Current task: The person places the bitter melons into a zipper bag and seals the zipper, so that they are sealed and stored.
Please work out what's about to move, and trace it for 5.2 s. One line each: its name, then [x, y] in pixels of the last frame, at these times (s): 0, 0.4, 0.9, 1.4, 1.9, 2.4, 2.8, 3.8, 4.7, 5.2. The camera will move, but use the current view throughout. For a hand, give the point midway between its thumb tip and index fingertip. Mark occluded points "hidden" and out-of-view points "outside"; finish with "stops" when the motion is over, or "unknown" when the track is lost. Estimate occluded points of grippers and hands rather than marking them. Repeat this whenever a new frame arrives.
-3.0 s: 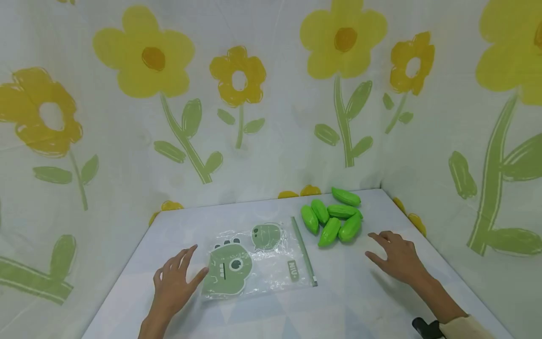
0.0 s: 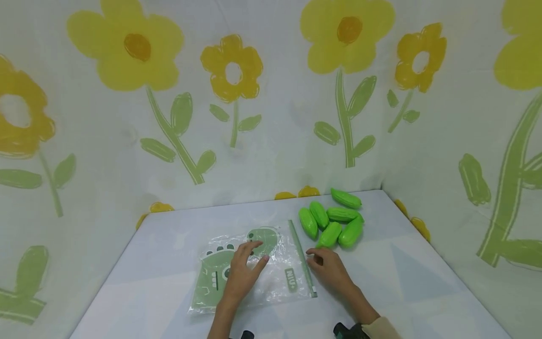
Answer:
clear zipper bag with green dinosaur print: [257, 267] [257, 267] [257, 267] [257, 267] [257, 267] [253, 266] [251, 266] [248, 263] stops
left hand: [263, 250] [261, 253] [262, 256] [273, 259] [291, 256] [300, 253] [292, 256] [272, 243] [256, 232] [261, 237]

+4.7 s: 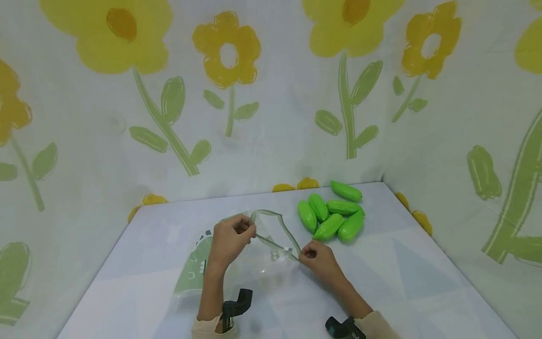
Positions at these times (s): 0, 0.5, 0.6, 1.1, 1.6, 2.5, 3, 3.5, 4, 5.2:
green bitter melon: [351, 226] [351, 226] [351, 226] [347, 229] [346, 232] [355, 225] [356, 221] [352, 216] [348, 213] [321, 208]
right hand: [299, 258] [297, 251] [304, 246] [339, 229] [343, 233] [354, 229] [355, 223] [354, 217] [350, 214] [329, 205]

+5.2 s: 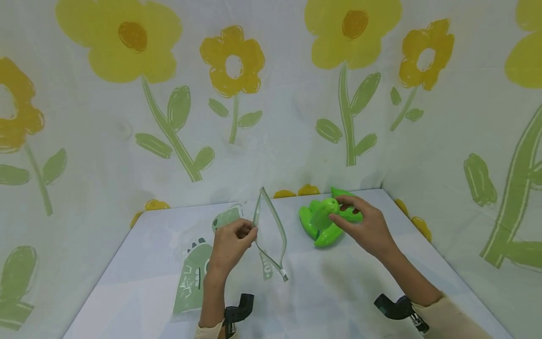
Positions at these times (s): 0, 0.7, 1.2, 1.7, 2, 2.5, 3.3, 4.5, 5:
clear zipper bag with green dinosaur print: [240, 261] [241, 261] [242, 260] [242, 261] [241, 261] [241, 261] [241, 262] [236, 252] [233, 252]
green bitter melon: [324, 213] [311, 215] [299, 214] [289, 217] [283, 220] [276, 224] [269, 255] [238, 262] [232, 267]
green bitter melon: [329, 235] [329, 235] [329, 235] [329, 235] [329, 235] [329, 235] [329, 235] [329, 235] [318, 228]
left hand: [255, 230] [256, 232] [256, 232] [257, 232] [257, 232] [257, 231] [258, 231] [242, 225] [237, 225]
right hand: [331, 209] [316, 211] [305, 208] [293, 211] [287, 213] [279, 216] [290, 221] [335, 224] [336, 225]

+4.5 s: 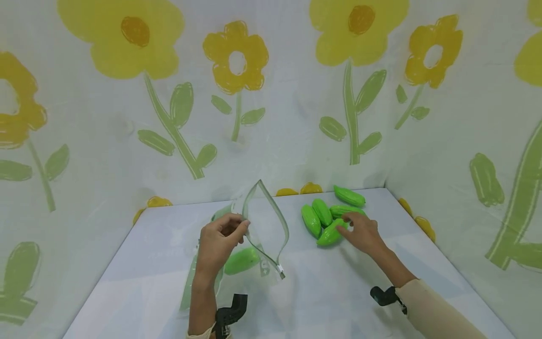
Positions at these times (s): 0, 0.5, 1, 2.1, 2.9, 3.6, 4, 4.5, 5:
green bitter melon: [241, 261] [235, 266] [229, 270] [231, 273] [232, 275] [232, 276] [234, 281] stops
green bitter melon: [332, 234] [330, 232] [331, 234] [345, 234] [345, 221] [337, 215] [334, 215] [330, 212] [318, 211]
left hand: [246, 224] [240, 224] [228, 224] [234, 224] [237, 225] [242, 224] [249, 226] [255, 228] [260, 230]
right hand: [338, 223] [339, 223] [340, 224] [355, 227] [355, 209] [347, 203] [344, 204] [339, 202] [329, 200]

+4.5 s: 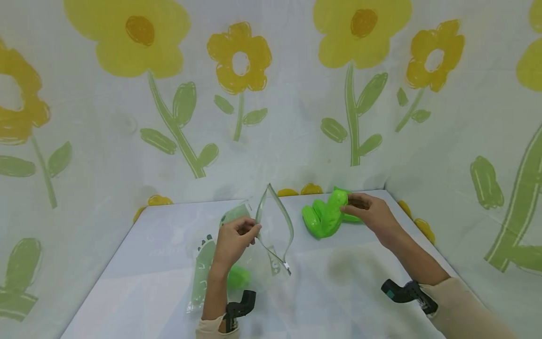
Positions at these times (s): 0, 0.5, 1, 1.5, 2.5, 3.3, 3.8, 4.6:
green bitter melon: [333, 212] [321, 211] [303, 208] [290, 212] [278, 224] [252, 262] stops
right hand: [341, 203] [331, 200] [313, 200] [299, 204] [283, 216] [304, 214] [315, 217] [314, 224]

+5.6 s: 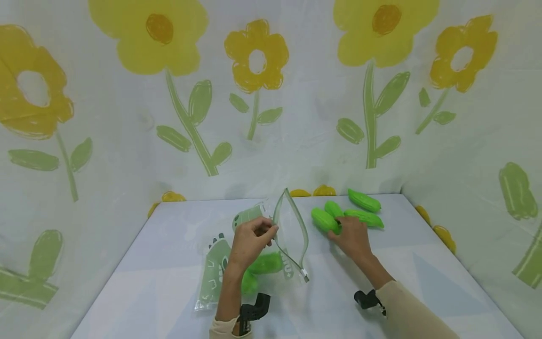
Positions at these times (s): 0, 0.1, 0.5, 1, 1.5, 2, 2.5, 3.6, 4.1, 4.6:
green bitter melon: [325, 221] [326, 220] [330, 217] [332, 214] [329, 214] [321, 215] [312, 218] [293, 234] [289, 251] [289, 251]
right hand: [331, 227] [332, 225] [338, 224] [341, 223] [339, 223] [333, 225] [323, 228] [297, 235] [305, 230] [325, 222]

